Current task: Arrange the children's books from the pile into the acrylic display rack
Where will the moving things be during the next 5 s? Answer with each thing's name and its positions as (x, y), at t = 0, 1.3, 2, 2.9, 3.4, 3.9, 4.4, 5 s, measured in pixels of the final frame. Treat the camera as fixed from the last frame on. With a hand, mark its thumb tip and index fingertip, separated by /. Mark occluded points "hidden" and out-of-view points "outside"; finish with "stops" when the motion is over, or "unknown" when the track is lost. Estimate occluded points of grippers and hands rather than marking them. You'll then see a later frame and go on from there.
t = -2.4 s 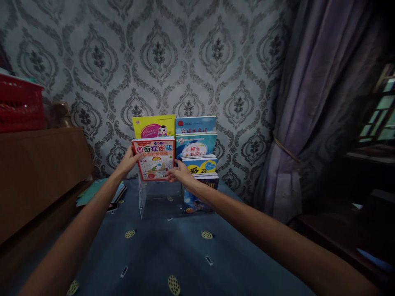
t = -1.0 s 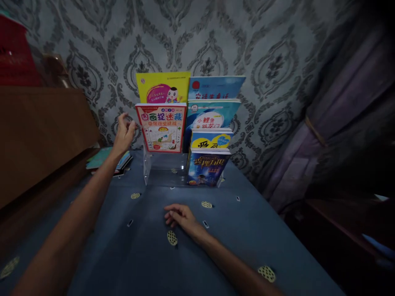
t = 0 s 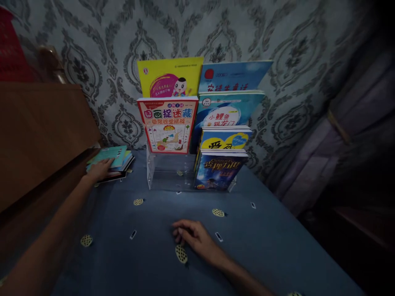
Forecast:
teal and white Journey to the West book: hidden (135, 271) (167, 249) (173, 237) (174, 238) (176, 240) stops
right hand: (176, 229)/(170, 228) (177, 226)/(170, 223) (183, 223)/(175, 217) (186, 222)/(178, 212) (185, 222)/(179, 212) (186, 221)/(179, 211) (196, 208)/(188, 197) (193, 209)/(183, 203)

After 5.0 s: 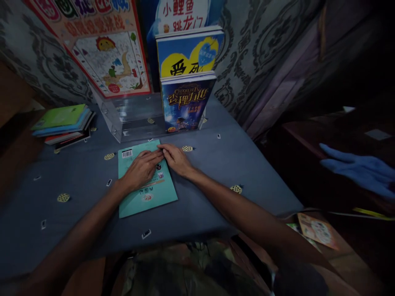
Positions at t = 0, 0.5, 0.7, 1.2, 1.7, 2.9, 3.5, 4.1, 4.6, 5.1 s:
left hand: (156, 164)/(168, 156) (157, 171)/(170, 164) (159, 176)/(172, 169) (160, 194)/(177, 185) (159, 213)/(178, 203) (112, 164)/(124, 155) (106, 208)/(122, 194) (110, 235)/(126, 221) (154, 221)/(172, 206) (155, 217)/(171, 201)
right hand: (163, 150)/(154, 147) (167, 161)/(156, 158) (169, 167)/(158, 163) (175, 186)/(161, 180) (182, 207)/(164, 196) (123, 159)/(113, 153) (128, 200)/(107, 194) (142, 232)/(123, 218) (180, 221)/(164, 204) (182, 212)/(167, 199)

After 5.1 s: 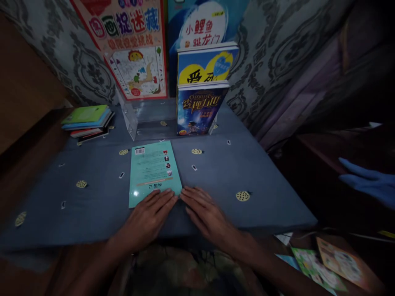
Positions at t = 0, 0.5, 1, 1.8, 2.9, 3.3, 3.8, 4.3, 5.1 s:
teal and white Journey to the West book: (154, 171) (154, 173) (158, 193) (159, 231) (165, 174) stops
left hand: (162, 210)/(178, 197) (141, 166)/(145, 155) (142, 177)/(147, 165) (138, 197)/(149, 187) (143, 163)/(146, 155) (142, 158)/(147, 151) (143, 158)/(147, 150) (143, 158)/(147, 151) (155, 156)/(158, 148)
right hand: (188, 208)/(175, 194) (167, 160)/(161, 151) (171, 171)/(166, 160) (188, 236)/(174, 218) (181, 167)/(176, 159) (166, 168)/(161, 162) (148, 162)/(142, 153) (154, 160)/(152, 149) (182, 142)/(175, 139)

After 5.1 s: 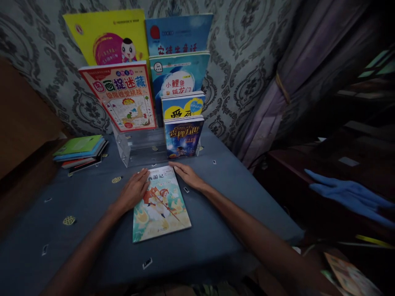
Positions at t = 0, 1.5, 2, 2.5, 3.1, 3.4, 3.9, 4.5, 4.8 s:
left hand: (148, 182)/(151, 173) (175, 198)/(182, 191) (181, 235)/(194, 224) (191, 248)/(189, 227) (161, 261)/(163, 234) (138, 268)/(143, 241) (129, 258)/(140, 241) (137, 249)/(144, 231) (146, 211)/(141, 193)
right hand: (172, 167)/(166, 163) (170, 171)/(164, 172) (170, 172)/(164, 172) (176, 214)/(164, 203) (188, 241)/(174, 224) (166, 264)/(149, 243) (132, 216)/(125, 204) (155, 177)/(156, 167) (166, 202)/(166, 185)

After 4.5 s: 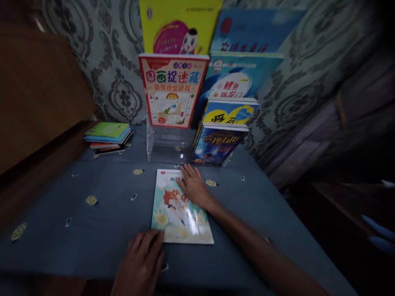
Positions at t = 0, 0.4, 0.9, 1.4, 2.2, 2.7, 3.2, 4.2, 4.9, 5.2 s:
teal and white Journey to the West book: (181, 204) (179, 204) (181, 201) (177, 176) (169, 82) (173, 89) (170, 84) (172, 91) (171, 98) (171, 99)
left hand: (155, 251)/(163, 233) (164, 212)/(162, 192) (172, 171)/(180, 176) (144, 168)/(162, 169) (145, 89)/(143, 71) (149, 89)/(149, 76) (150, 83)/(147, 72) (151, 86)/(144, 46) (150, 88)/(149, 85) (151, 88)/(149, 88)
right hand: (177, 179)/(179, 168) (185, 208)/(187, 190) (192, 205)/(201, 186) (199, 181)/(207, 157) (205, 89)/(201, 85) (199, 89)/(199, 85) (201, 77)/(199, 59) (203, 69)/(197, 52) (193, 101)/(197, 79) (182, 105)/(187, 94)

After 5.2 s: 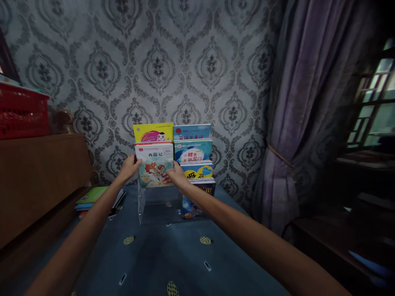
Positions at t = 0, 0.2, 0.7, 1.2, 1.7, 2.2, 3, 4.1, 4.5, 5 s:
lime green book: (93, 195) (93, 195) (93, 195) (93, 195) (93, 195) (93, 195) (93, 195) hidden (100, 198) (103, 219)
left hand: (141, 160)/(140, 159) (141, 159)/(140, 158) (140, 159)/(138, 160) (140, 156)/(139, 155) (139, 156)/(137, 152) (170, 150)/(171, 142) (163, 171)/(165, 159) unknown
right hand: (163, 171)/(166, 162) (162, 171)/(166, 165) (162, 175)/(166, 167) (163, 177)/(166, 168) (163, 179)/(167, 168) (165, 184)/(170, 170) (169, 239)/(165, 221) (170, 249)/(164, 241) (169, 251)/(164, 243) (170, 251)/(163, 246)

